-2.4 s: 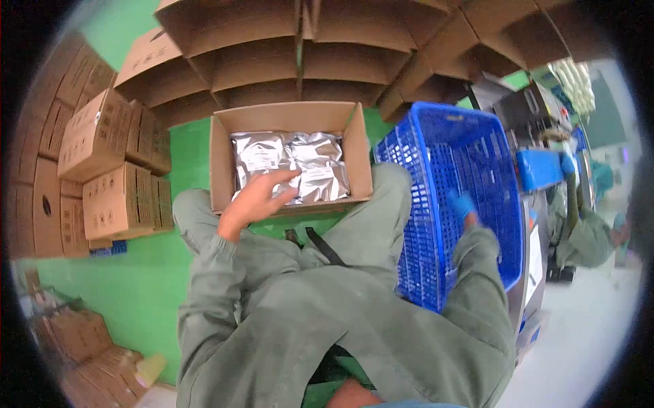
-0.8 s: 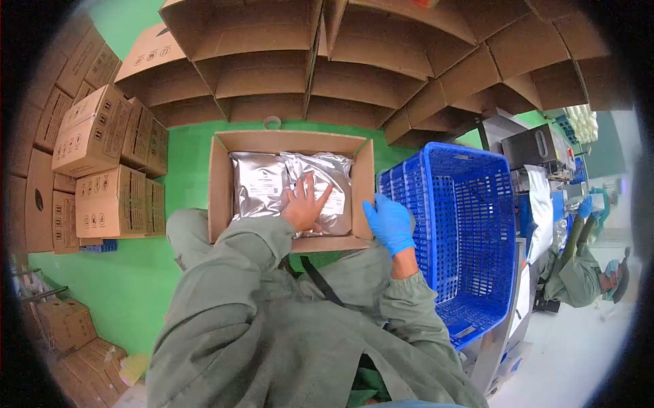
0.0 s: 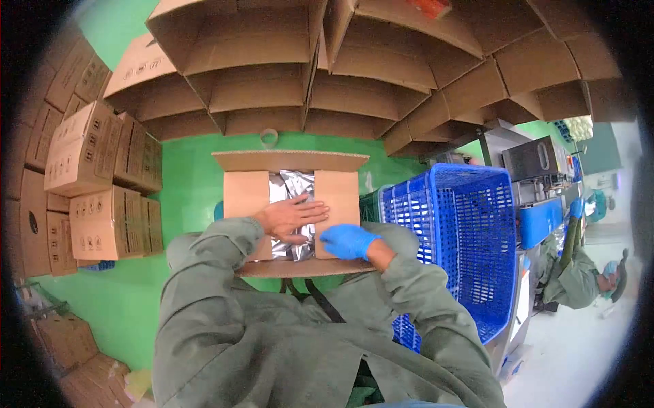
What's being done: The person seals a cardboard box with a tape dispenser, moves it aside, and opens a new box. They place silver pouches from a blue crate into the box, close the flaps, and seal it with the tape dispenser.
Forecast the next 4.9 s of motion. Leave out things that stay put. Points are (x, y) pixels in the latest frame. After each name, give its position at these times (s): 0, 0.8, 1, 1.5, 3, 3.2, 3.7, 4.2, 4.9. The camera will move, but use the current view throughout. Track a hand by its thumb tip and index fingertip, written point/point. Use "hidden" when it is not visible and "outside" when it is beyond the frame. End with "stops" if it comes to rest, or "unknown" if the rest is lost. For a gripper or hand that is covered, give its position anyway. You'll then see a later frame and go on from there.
cardboard box with printed symbols: (291, 214) (291, 212) (291, 215) (272, 213) (266, 216) (266, 216) (268, 215) (260, 201) (261, 194)
orange tape dispenser: (431, 7) (431, 7) (431, 7) (431, 7) (222, 203) (219, 198) (301, 232) (343, 241) (431, 39)
left hand: (305, 241)/(326, 216) (284, 208)/(270, 186) (253, 207)/(231, 192) (251, 196)/(238, 175) (170, 162)/(173, 167) (210, 189)/(207, 190) (263, 209)/(236, 185) (301, 253)/(288, 202) (193, 161)/(207, 167)
right hand: (329, 248)/(326, 240) (313, 199)/(314, 187) (348, 193)/(367, 188) (407, 49)/(439, 36) (238, 217)/(222, 184) (230, 211)/(220, 185) (315, 246)/(298, 216) (351, 255)/(340, 226) (416, 61)/(442, 21)

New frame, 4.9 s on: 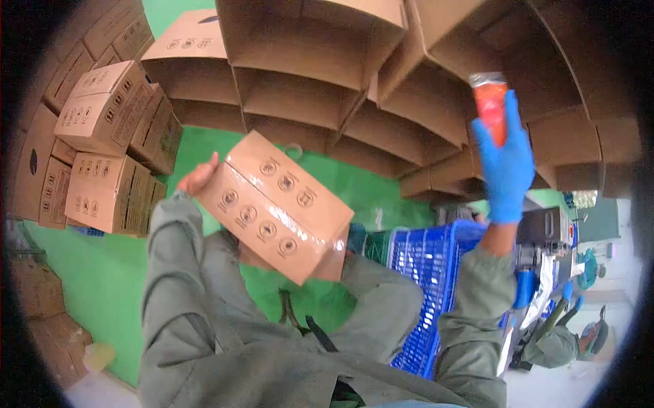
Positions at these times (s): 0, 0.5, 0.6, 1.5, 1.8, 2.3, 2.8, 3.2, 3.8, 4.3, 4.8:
cardboard box with printed symbols: (276, 207) (277, 212) (276, 213) (76, 183) stops
cardboard box with printed symbols: (307, 39) (307, 39) (307, 39) (307, 39) (309, 12) (317, 23) (223, 157) (316, 243) (321, 273) (321, 273) (322, 261)
orange tape dispenser: (492, 107) (476, 66) (476, 66) (476, 66) (476, 66) (476, 66) (476, 66) (476, 66) (476, 66) (476, 66) hidden
silver foil pouch: hidden (475, 274) (475, 274) (475, 274) (475, 274) (453, 295) (436, 288) (494, 311) (314, 214) (288, 244) (289, 240)
silver foil pouch: hidden hidden hidden hidden hidden hidden hidden hidden (518, 340) (518, 340) (451, 281)
left hand: (218, 156)/(230, 167) (211, 179)/(225, 189) (209, 188)/(223, 196) (157, 100)/(132, 88) (217, 11)/(201, 16) (229, 18)/(213, 19) (59, 134)/(64, 116) (249, 214)/(235, 195) (326, 247)/(319, 219) (279, 278)/(266, 246) (286, 308)/(281, 297)
right hand: (477, 126)/(509, 96) (358, 206)/(337, 201) (340, 206)/(320, 202) (267, 265)/(263, 251) (477, 293)/(477, 280) (443, 316)/(452, 310) (442, 309)/(441, 307) (511, 300)/(518, 292) (361, 278)/(398, 239) (297, 283)/(304, 272) (443, 300)/(458, 297)

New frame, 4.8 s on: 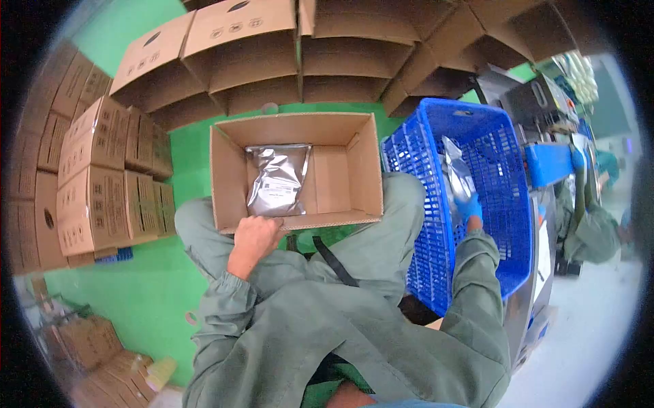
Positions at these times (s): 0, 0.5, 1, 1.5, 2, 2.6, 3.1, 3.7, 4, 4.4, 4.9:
silver foil pouch: (457, 175) (486, 159) (316, 149) (320, 177) (326, 177) (326, 177) (326, 177) (326, 177) (326, 177) hidden hidden
silver foil pouch: hidden hidden hidden hidden (449, 181) (297, 181) (262, 169) (280, 171) (264, 172) stops
silver foil pouch: hidden hidden hidden (532, 147) (532, 147) (532, 147) (532, 147) (446, 192) (475, 176) (314, 132) (324, 173)
left hand: (285, 233)/(278, 224) (331, 209)/(323, 193) (299, 140)/(303, 136) (286, 197)/(303, 193) (312, 225)/(306, 209) (338, 181)/(334, 154) (259, 183)/(236, 169) (269, 197)/(262, 183) (298, 183)/(295, 171) (331, 149)/(327, 119) (321, 209)/(301, 204)
right hand: (458, 200)/(474, 194) (534, 169)/(529, 165) (352, 126)/(352, 102) (443, 175)/(439, 173) (448, 210)/(457, 212) (401, 189)/(425, 128) (284, 196)/(294, 181) (439, 224)/(451, 211) (484, 185)/(483, 179) (405, 167)/(435, 104) (364, 196)/(369, 179)

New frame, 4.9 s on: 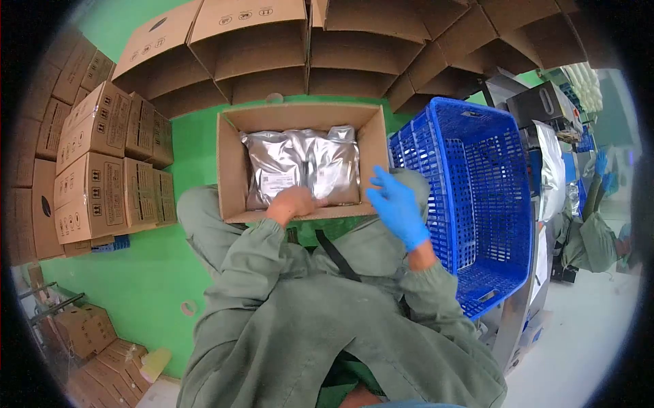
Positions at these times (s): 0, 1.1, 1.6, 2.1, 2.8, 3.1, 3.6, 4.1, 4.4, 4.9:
silver foil pouch: (549, 168) (483, 152) (290, 88) (274, 158) (269, 160) stops
silver foil pouch: hidden hidden hidden hidden (458, 176) (460, 118) (326, 109) (332, 156) stops
left hand: (326, 203)/(305, 197) (358, 193)/(364, 173) (272, 129)/(260, 116) (305, 178)/(316, 159) (300, 182)/(299, 166) (408, 178)/(408, 157) (320, 137)/(307, 132) (333, 194)/(354, 141) (271, 172)/(277, 142) (307, 183)/(328, 159)
right hand: (371, 192)/(377, 174) (508, 192)/(515, 175) (309, 134)/(335, 99) (424, 158)/(421, 145) (466, 176)/(474, 179) (479, 217)/(488, 207) (355, 147)/(373, 124) (393, 169)/(404, 148) (363, 164)/(374, 166) (333, 177)/(334, 171)

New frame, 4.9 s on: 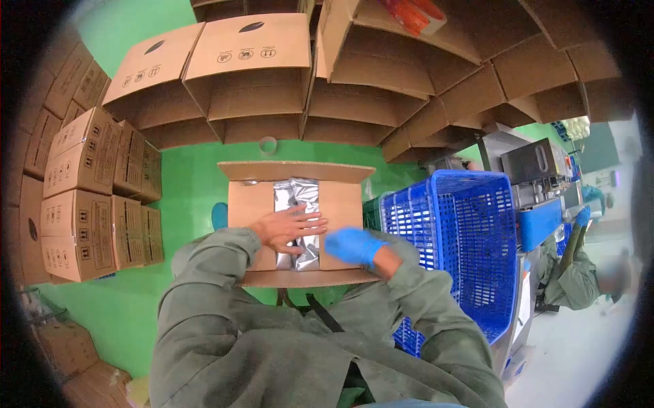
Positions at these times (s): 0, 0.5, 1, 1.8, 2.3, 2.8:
cardboard box with printed symbols: (295, 224) (296, 228) (293, 225) (274, 218) (271, 225) (271, 225)
orange tape dispenser: (416, 14) (416, 14) (416, 14) (416, 80) (318, 233) (279, 212)
left hand: (303, 252)/(325, 229) (305, 312)/(301, 278) (253, 213)/(231, 198) (276, 207)/(270, 186) (280, 218)/(283, 212) (201, 165)/(206, 165)
right hand: (329, 248)/(329, 240) (301, 222)/(315, 196) (353, 213)/(359, 223) (411, 105)/(416, 76) (320, 260)/(323, 224) (285, 240)/(269, 200)

